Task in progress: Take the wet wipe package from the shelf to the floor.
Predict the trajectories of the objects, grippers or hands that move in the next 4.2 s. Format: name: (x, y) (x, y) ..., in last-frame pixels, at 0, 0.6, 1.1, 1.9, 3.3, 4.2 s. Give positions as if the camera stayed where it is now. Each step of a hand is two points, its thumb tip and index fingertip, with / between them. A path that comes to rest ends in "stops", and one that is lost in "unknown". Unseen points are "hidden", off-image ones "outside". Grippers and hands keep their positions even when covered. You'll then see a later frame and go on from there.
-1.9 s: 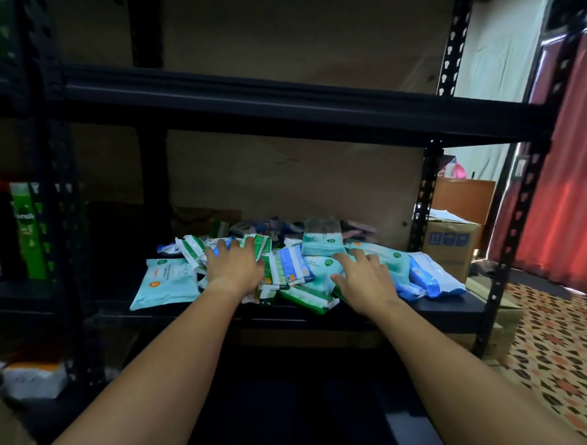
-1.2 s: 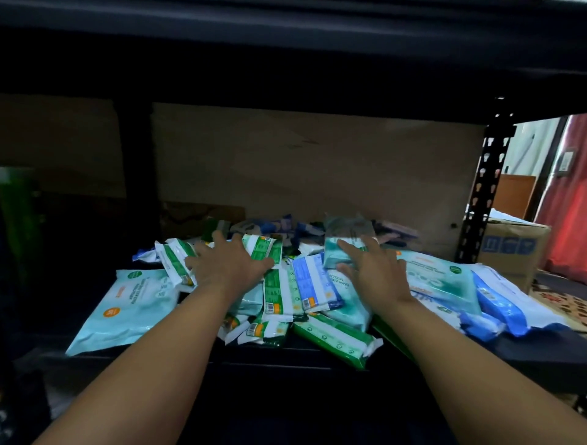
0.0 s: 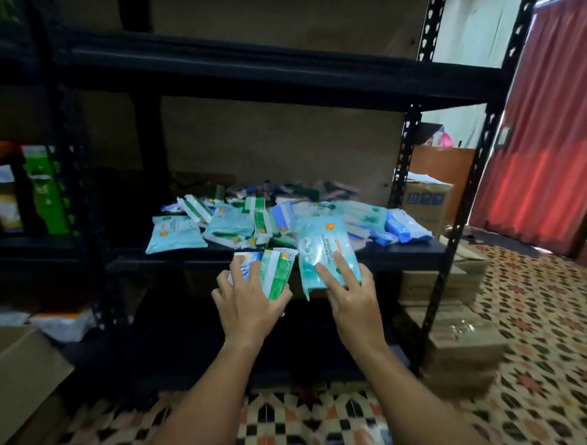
large teal wet wipe pack: (327, 252) (315, 387) (310, 439) outside stops
bunch of small green and blue wipe packs: (266, 271) (258, 405) outside outside stops
bunch of small blue and green wipe packs: (284, 218) (284, 218) (284, 218) (284, 218) (293, 224) (312, 233)
left hand: (288, 289)/(256, 269) (281, 423)/(250, 403) outside (275, 341)/(272, 341) (293, 246)/(298, 224) (286, 253)/(304, 233)
right hand: (332, 290)/(326, 265) (322, 443)/(310, 401) outside/(305, 443) (306, 342)/(309, 337) (330, 241)/(340, 235) (351, 251)/(358, 240)

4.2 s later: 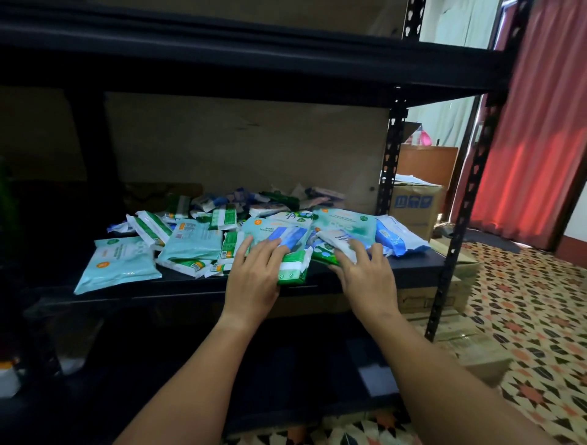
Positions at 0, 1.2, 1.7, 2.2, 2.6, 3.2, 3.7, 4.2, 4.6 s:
bunch of small blue and green wipe packs: (290, 254) outside outside outside outside stops
bunch of small white, blue and green wipe packs: (334, 250) outside outside outside outside stops
large teal wet wipe pack: (275, 228) (275, 228) (275, 228) (275, 228) (275, 228) (275, 228) (280, 233) (283, 232) (301, 213)
large teal wet wipe pack: (346, 226) (346, 226) (346, 226) (346, 226) (346, 226) (346, 226) (341, 221) (342, 219) (360, 208)
left hand: (260, 280)/(281, 253) outside outside outside (259, 418)/(251, 410) (262, 254)/(276, 226) (278, 239)/(299, 211) (283, 251)/(295, 212) (291, 232)/(301, 192)
right hand: (339, 271)/(347, 257) outside outside outside (313, 414)/(318, 407) (343, 270)/(347, 254) (330, 235)/(341, 212) (342, 227)/(339, 212) (372, 222)/(359, 197)

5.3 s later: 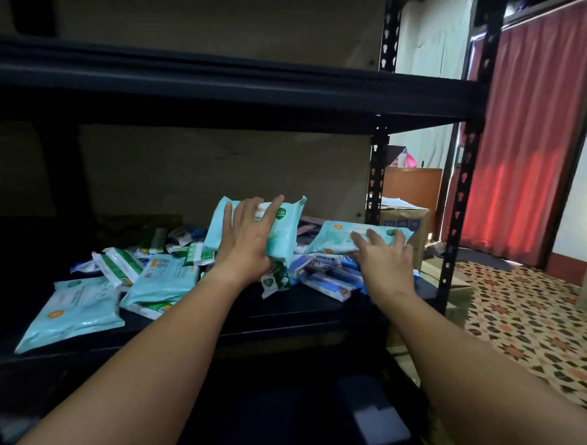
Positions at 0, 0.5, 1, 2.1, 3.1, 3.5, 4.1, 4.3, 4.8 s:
large teal wet wipe pack: (256, 229) (188, 350) outside outside outside stops
large teal wet wipe pack: (358, 239) (336, 306) (325, 425) outside outside stops
bunch of small white, green and blue wipe packs: (275, 280) (275, 280) (275, 280) (275, 280) (275, 280) (275, 280) (242, 264) (245, 267) (254, 262)
left hand: (264, 257)/(277, 196) (203, 379)/(223, 294) outside/(191, 423) outside (199, 338)/(191, 303) (236, 290)/(221, 257) (225, 298)/(217, 277) (226, 298)/(215, 279) (223, 301)/(217, 287)
right hand: (362, 256)/(356, 231) (343, 347)/(343, 312) outside outside (278, 336)/(294, 329) (243, 288)/(283, 255) (235, 274)/(242, 250) (236, 284)/(238, 252) (261, 275)/(254, 246)

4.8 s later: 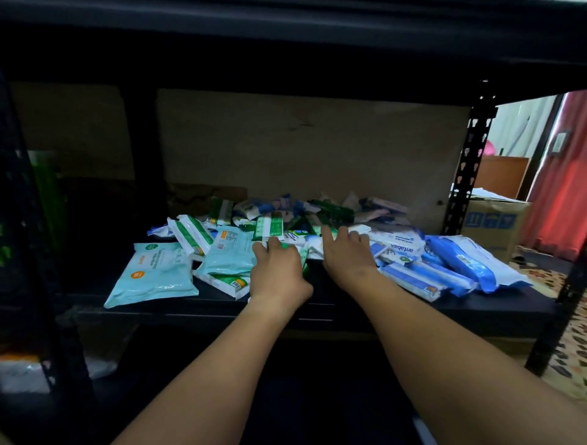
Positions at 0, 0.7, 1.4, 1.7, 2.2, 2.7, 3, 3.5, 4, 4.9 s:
bunch of small green and white wipe packs: (286, 257) (311, 388) outside outside outside stops
bunch of small white, green and blue wipe packs: (326, 244) (359, 345) outside outside outside stops
bunch of small blue wipe packs: (358, 253) (358, 253) (358, 253) (358, 253) (358, 253) (358, 253) (358, 253) (364, 252) (367, 257) (373, 283)
pair of small blue wipe packs: (424, 278) (424, 278) (424, 278) (424, 278) (424, 278) (424, 278) (424, 278) (413, 277) (412, 277) (440, 291)
left hand: (297, 283)/(290, 267) (322, 400)/(308, 340) outside outside outside (368, 377)/(363, 344) (376, 288)/(371, 257) (378, 273)/(368, 242) (376, 273)/(364, 260) (372, 305)/(360, 288)
right hand: (333, 259)/(327, 226) (368, 390)/(371, 334) outside outside outside (454, 387)/(468, 369) (443, 311)/(471, 291) (400, 287)/(414, 264) (392, 287)/(411, 273) (410, 312)/(442, 305)

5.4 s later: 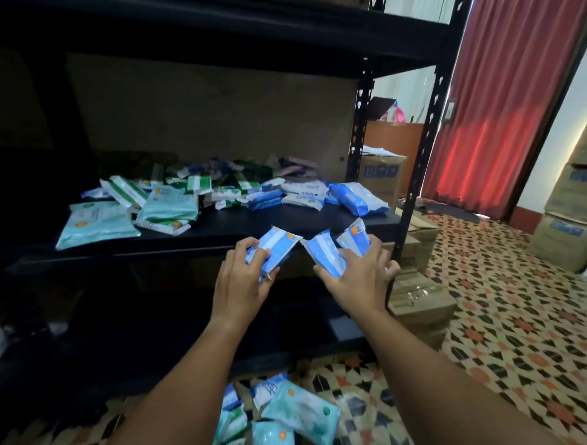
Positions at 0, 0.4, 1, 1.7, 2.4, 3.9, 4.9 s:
bunch of small blue wipe packs: (274, 250) (259, 313) (248, 393) (255, 433) (247, 444) stops
pair of small blue wipe packs: (338, 246) (338, 306) (335, 382) (342, 422) (354, 429) stops
small blue and white wipe pack: (303, 201) (303, 201) (303, 201) (303, 201) (303, 201) (316, 202) (265, 340)
large blue and white wipe pack: (358, 198) (358, 198) (358, 198) (358, 198) (358, 198) (347, 185) (330, 315)
left hand: (273, 271)/(263, 257) (262, 334)/(248, 323) (246, 415)/(236, 405) (264, 444)/(244, 419) (291, 310)/(291, 304) (327, 212)/(316, 192) (278, 354)/(267, 330)
right hand: (317, 266)/(339, 258) (318, 318)/(341, 312) (320, 403)/(341, 398) (331, 414)/(358, 402) (338, 319)/(343, 316) (344, 196)/(368, 180) (321, 333)/(346, 306)

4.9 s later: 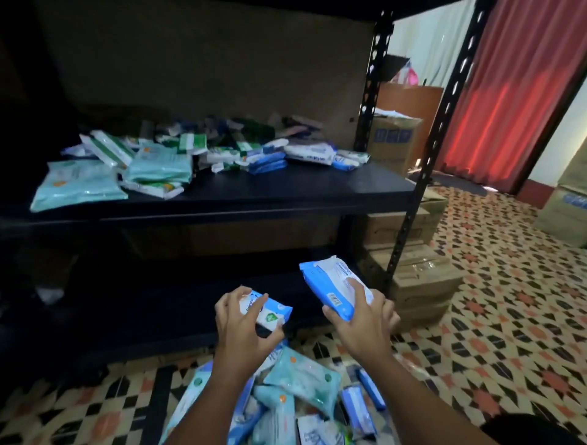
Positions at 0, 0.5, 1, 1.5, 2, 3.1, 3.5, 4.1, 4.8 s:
small blue and white wipe pack: (266, 310) (263, 376) (283, 404) stops
large blue and white wipe pack: (336, 286) (325, 352) (342, 439) stops
large white and blue Antabax wipe pack: (310, 152) (310, 152) (310, 152) (310, 152) (315, 150) (330, 155) (329, 191) (301, 305) (304, 391)
small blue and white wipe pack: (345, 162) (345, 162) (345, 162) (345, 162) (343, 159) (370, 159) (386, 194) (368, 297) (375, 375)
left hand: (279, 325)/(268, 301) (287, 393)/(263, 354) (277, 366)/(270, 345) (307, 191)/(309, 182) (306, 157)/(310, 138) (320, 157)/(325, 152) (325, 198)/(337, 181) (287, 328)/(305, 300) (320, 402)/(301, 363)
right hand: (326, 304)/(353, 277) (312, 373)/(341, 338) (323, 352)/(340, 341) (349, 189)/(355, 190) (338, 163)/(351, 150) (366, 163)/(383, 137) (372, 213)/(393, 171) (368, 305)/(389, 284) (361, 372)/(393, 366)

